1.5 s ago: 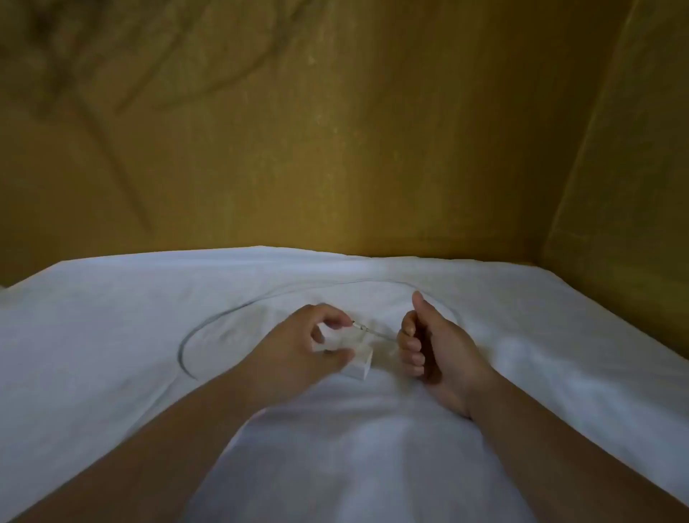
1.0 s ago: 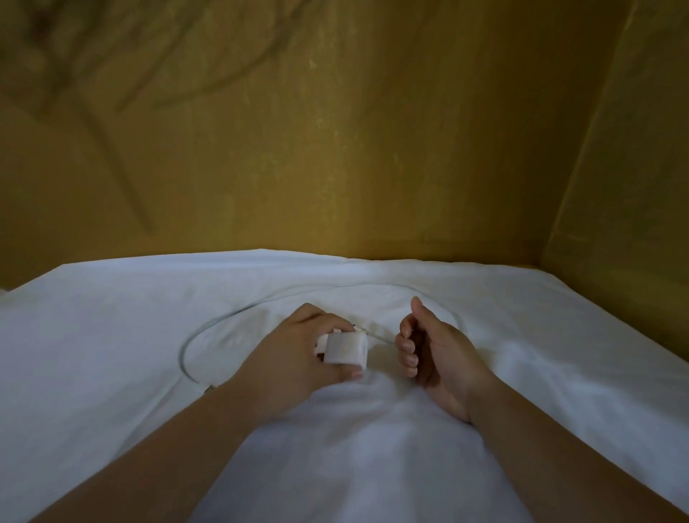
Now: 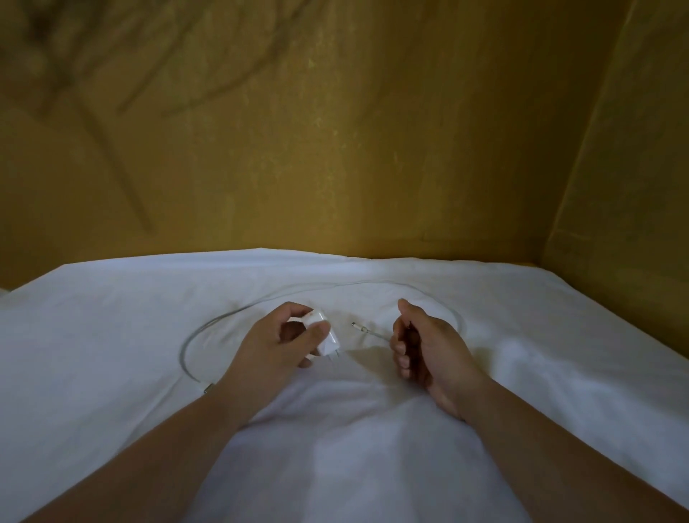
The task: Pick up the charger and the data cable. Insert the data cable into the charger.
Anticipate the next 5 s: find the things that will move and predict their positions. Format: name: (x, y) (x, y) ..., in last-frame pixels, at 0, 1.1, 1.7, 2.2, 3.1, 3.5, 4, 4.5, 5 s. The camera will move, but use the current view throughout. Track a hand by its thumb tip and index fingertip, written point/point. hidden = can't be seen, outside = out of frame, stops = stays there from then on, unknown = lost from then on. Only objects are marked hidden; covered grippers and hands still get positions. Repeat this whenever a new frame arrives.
white USB wall charger: (321, 333) (222, 340) (204, 365) (254, 319) (287, 328) (285, 325) (290, 325) (302, 322) (301, 327)
white USB data cable: (328, 285) (339, 284) (324, 286) (361, 287) (381, 346) (366, 373) (364, 374) (356, 375) (351, 380)
left hand: (324, 324)/(321, 321) (227, 354)/(247, 356) (196, 392)/(220, 387) (285, 324)/(283, 319) (315, 332)/(302, 323) (312, 322)/(302, 322) (308, 330)/(289, 307) (316, 340)/(312, 300) (321, 346)/(315, 304)
right hand: (395, 304)/(398, 339) (340, 336)/(341, 343) (299, 352)/(301, 357) (290, 345)/(281, 317) (440, 277)/(430, 286) (412, 294)/(402, 305) (400, 293)/(387, 305) (342, 314)/(341, 326) (335, 311)/(338, 332)

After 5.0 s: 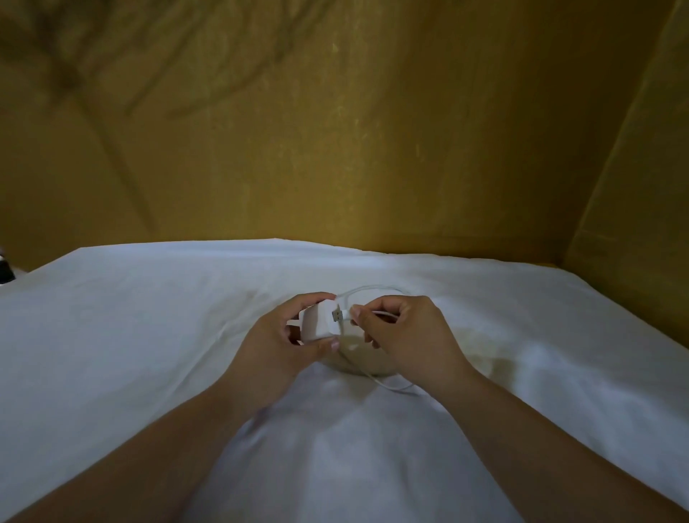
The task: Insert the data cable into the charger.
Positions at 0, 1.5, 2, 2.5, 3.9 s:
white USB wall charger: (320, 320) (312, 313) (314, 321) (318, 323) (332, 311)
left hand: (339, 341)/(335, 298) (319, 310)/(319, 303) (307, 293)/(320, 317) (310, 296)/(322, 324) (314, 310)/(328, 311)
right hand: (356, 306)/(358, 328) (365, 304)/(362, 318) (354, 311)/(349, 317) (351, 316)/(348, 323) (369, 304)/(361, 313)

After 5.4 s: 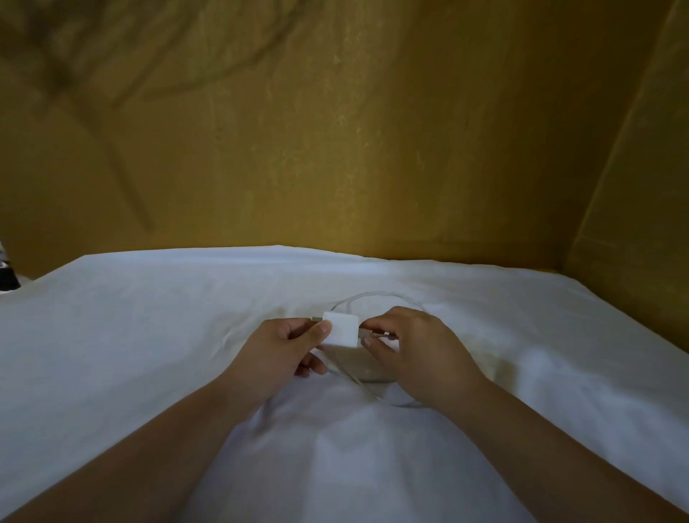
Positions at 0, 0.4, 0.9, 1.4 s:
white USB wall charger: (340, 329) (342, 337) (344, 346) (344, 345)
left hand: (321, 322)/(333, 331) (328, 325)/(330, 320) (331, 335)/(332, 324) (292, 283)/(282, 343)
right hand: (366, 331)/(360, 329) (366, 328)/(364, 331) (367, 348)/(360, 344) (398, 286)/(391, 324)

